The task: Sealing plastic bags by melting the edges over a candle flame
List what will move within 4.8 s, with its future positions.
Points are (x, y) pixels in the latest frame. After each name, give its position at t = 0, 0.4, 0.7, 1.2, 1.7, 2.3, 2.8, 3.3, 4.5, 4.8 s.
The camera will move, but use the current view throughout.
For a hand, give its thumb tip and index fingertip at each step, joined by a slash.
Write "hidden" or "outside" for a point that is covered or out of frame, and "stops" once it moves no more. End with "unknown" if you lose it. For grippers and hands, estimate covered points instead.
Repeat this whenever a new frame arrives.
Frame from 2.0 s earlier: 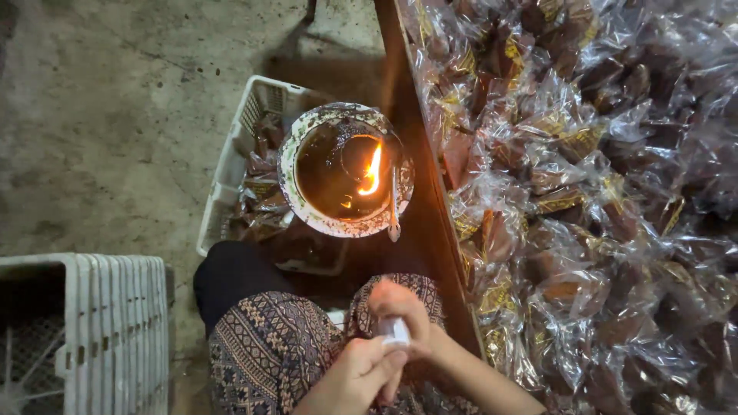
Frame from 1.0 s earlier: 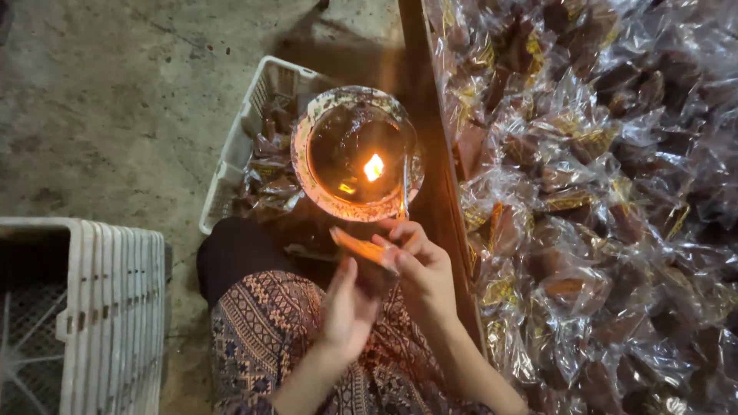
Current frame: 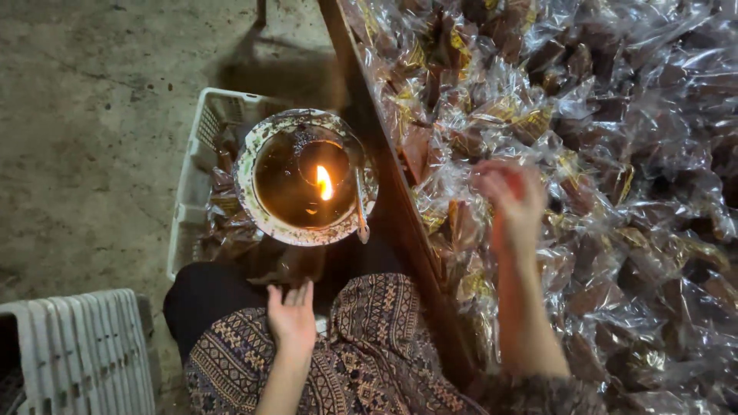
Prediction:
clear plastic bag of brown food: (525, 134) (533, 121) (523, 149) (359, 290) (335, 344) (316, 303) (317, 315) (335, 300) (341, 299) (342, 300)
left hand: (273, 288)/(290, 283) (377, 304)/(370, 275) (367, 310)/(359, 281) (355, 295)/(328, 238) (309, 297)/(291, 302) (325, 292)/(325, 282) (323, 290)/(321, 297) (289, 330)/(250, 253) (302, 287)/(276, 286) (300, 281)/(286, 275)
right hand: (487, 178)/(494, 165) (527, 143)/(550, 111) (551, 163)/(525, 137) (377, 296)/(353, 272) (350, 357)/(334, 322) (357, 321)/(346, 287) (350, 326)/(336, 300) (396, 281)/(395, 287) (379, 293)/(383, 291) (390, 267)/(395, 280)

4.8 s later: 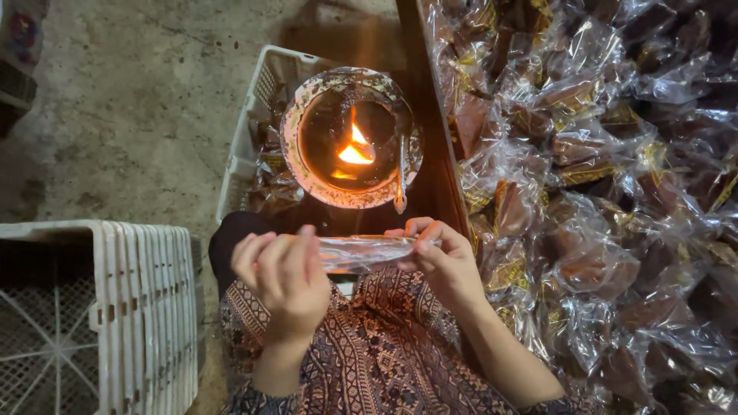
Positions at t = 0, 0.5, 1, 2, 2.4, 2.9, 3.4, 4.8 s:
clear plastic bag of brown food: (361, 252) (395, 253) (417, 257) (410, 254) (385, 182) (371, 250) (356, 237) hidden
clear plastic bag of brown food: (551, 106) (551, 106) (551, 106) (551, 106) (551, 106) (551, 106) (551, 106) (569, 71)
left hand: (328, 237)/(314, 227) (373, 272)/(366, 268) (378, 287)/(370, 284) (412, 357)/(416, 354) (409, 326)/(435, 318) (363, 260)/(382, 243) (354, 245)/(360, 223) (353, 238)/(359, 237)
right hand: (420, 237)/(424, 251) (419, 264)/(429, 262) (449, 236)/(471, 214) (401, 229)/(399, 217) (389, 177)/(385, 182) (386, 222)/(396, 245) (358, 247)/(380, 266) (527, 117)/(538, 79)

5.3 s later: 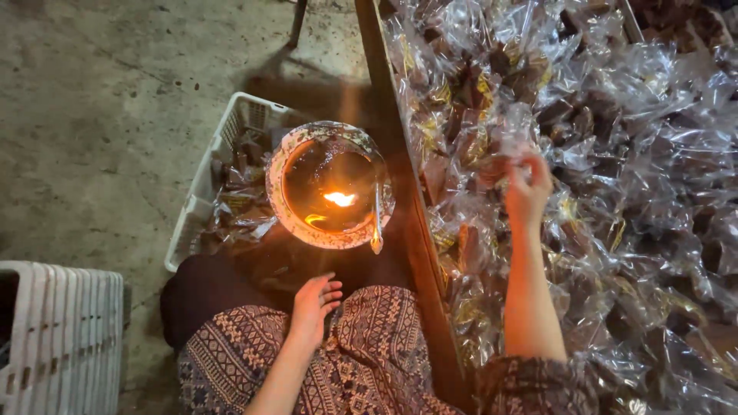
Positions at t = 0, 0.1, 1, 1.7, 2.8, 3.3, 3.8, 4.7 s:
clear plastic bag of brown food: (507, 156) (521, 169) (344, 293) (338, 286) (355, 303) (350, 293) (352, 270) (354, 296)
left hand: (323, 280)/(334, 275) (334, 283)/(345, 279) (341, 310)/(337, 286) (267, 273)/(261, 265) (334, 318)/(329, 295) (349, 305)/(346, 295) (294, 308)/(231, 239) (307, 275)/(281, 283)
right hand: (508, 160)/(511, 162) (544, 164)/(544, 173) (350, 348)/(353, 279) (380, 306)/(381, 291) (377, 304)/(382, 299) (380, 299)/(381, 292) (399, 277)/(404, 286) (395, 290)/(401, 292)

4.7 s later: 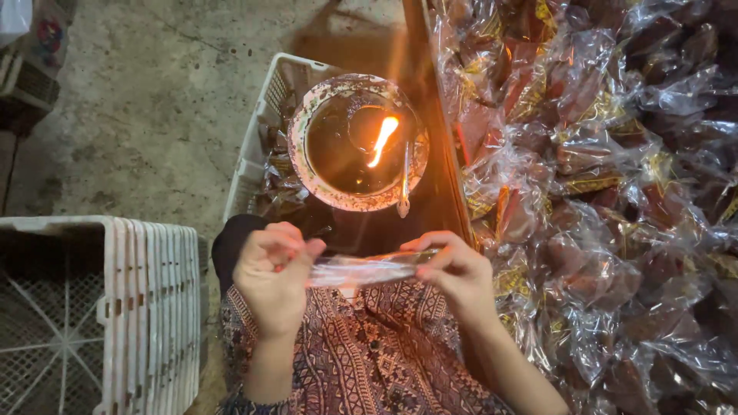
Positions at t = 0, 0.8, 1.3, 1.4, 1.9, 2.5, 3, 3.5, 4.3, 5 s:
clear plastic bag of brown food: (362, 270) (407, 257) (422, 270) (411, 291) (376, 282) (374, 217) (353, 245) (376, 306) hidden hidden
clear plastic bag of brown food: (525, 92) (525, 92) (525, 92) (525, 92) (525, 92) (525, 92) (525, 92) (525, 92) (529, 77) (350, 271)
left hand: (322, 244)/(294, 250) (391, 271)/(373, 271) (390, 316)/(392, 303) (396, 341)/(402, 337) (371, 341)/(378, 325) (359, 320)/(372, 308) (341, 254)/(344, 221) (362, 288)/(378, 275) (391, 275)/(399, 261) (349, 254)/(348, 240)
right hand: (419, 266)/(426, 268) (429, 267)/(448, 273) (437, 249)/(452, 249) (425, 257)/(430, 245) (368, 290)/(364, 284) (376, 186)/(371, 199) (376, 256)/(397, 272) (363, 260)/(374, 231) (496, 97)/(530, 61) (375, 275)/(352, 245)

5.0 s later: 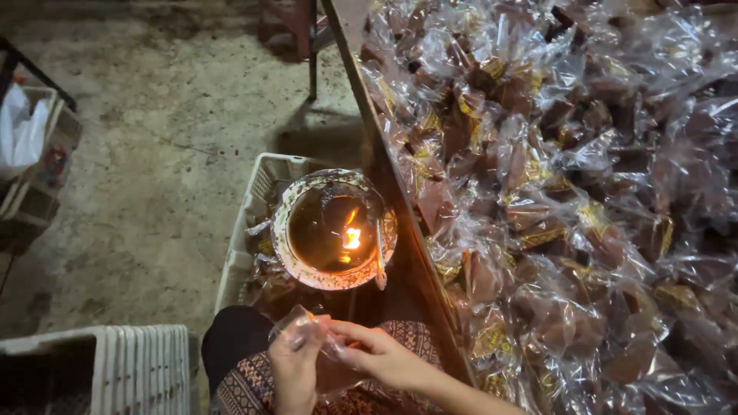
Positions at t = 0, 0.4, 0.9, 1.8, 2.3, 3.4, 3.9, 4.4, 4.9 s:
clear plastic bag of brown food: (321, 352) (326, 344) (296, 345) (319, 365) (318, 330) (347, 319) (382, 337) (343, 367) (350, 262)
left hand: (322, 333)/(321, 318) (318, 326)/(322, 319) (202, 323)/(198, 332) (290, 348)/(280, 341) (323, 351)/(313, 307) (311, 339)/(299, 356) (369, 394)/(373, 381) (359, 407)/(364, 379) outside
right hand: (345, 353)/(323, 324) (356, 375)/(336, 348) (356, 363)/(336, 338) (351, 370)/(338, 352) (369, 341)/(360, 324) (384, 324)/(392, 322) (399, 294)/(416, 293) (348, 360)/(337, 346) (355, 254)/(351, 255)

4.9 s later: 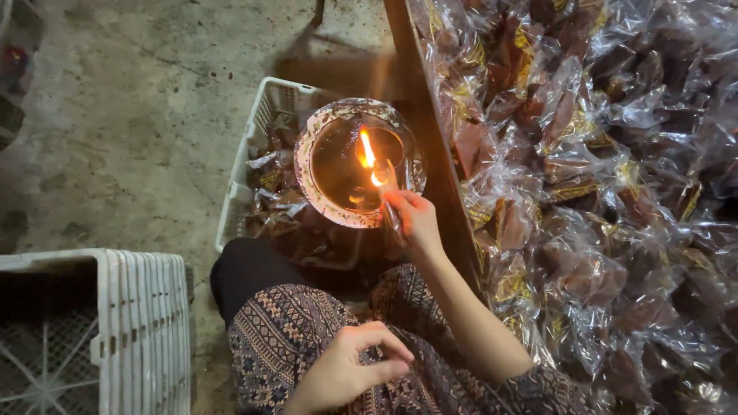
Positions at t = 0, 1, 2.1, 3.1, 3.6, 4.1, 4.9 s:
clear plastic bag of brown food: (390, 205) (402, 262) hidden hidden hidden hidden hidden
clear plastic bag of brown food: (564, 115) (564, 115) (565, 96) (384, 271) (363, 266) (376, 253) (359, 271)
left hand: (404, 370)/(407, 364) (384, 280)/(383, 246) (347, 275)/(358, 270) (387, 272)/(382, 273) (340, 247)/(326, 256) (371, 262)/(361, 262) (369, 295)/(336, 240)
right hand: (393, 198)/(388, 199) (423, 259)/(417, 258) (546, 132)/(569, 95) (399, 297)/(398, 296) (396, 286)/(399, 262) (420, 262)/(422, 255) (406, 308)/(410, 293)

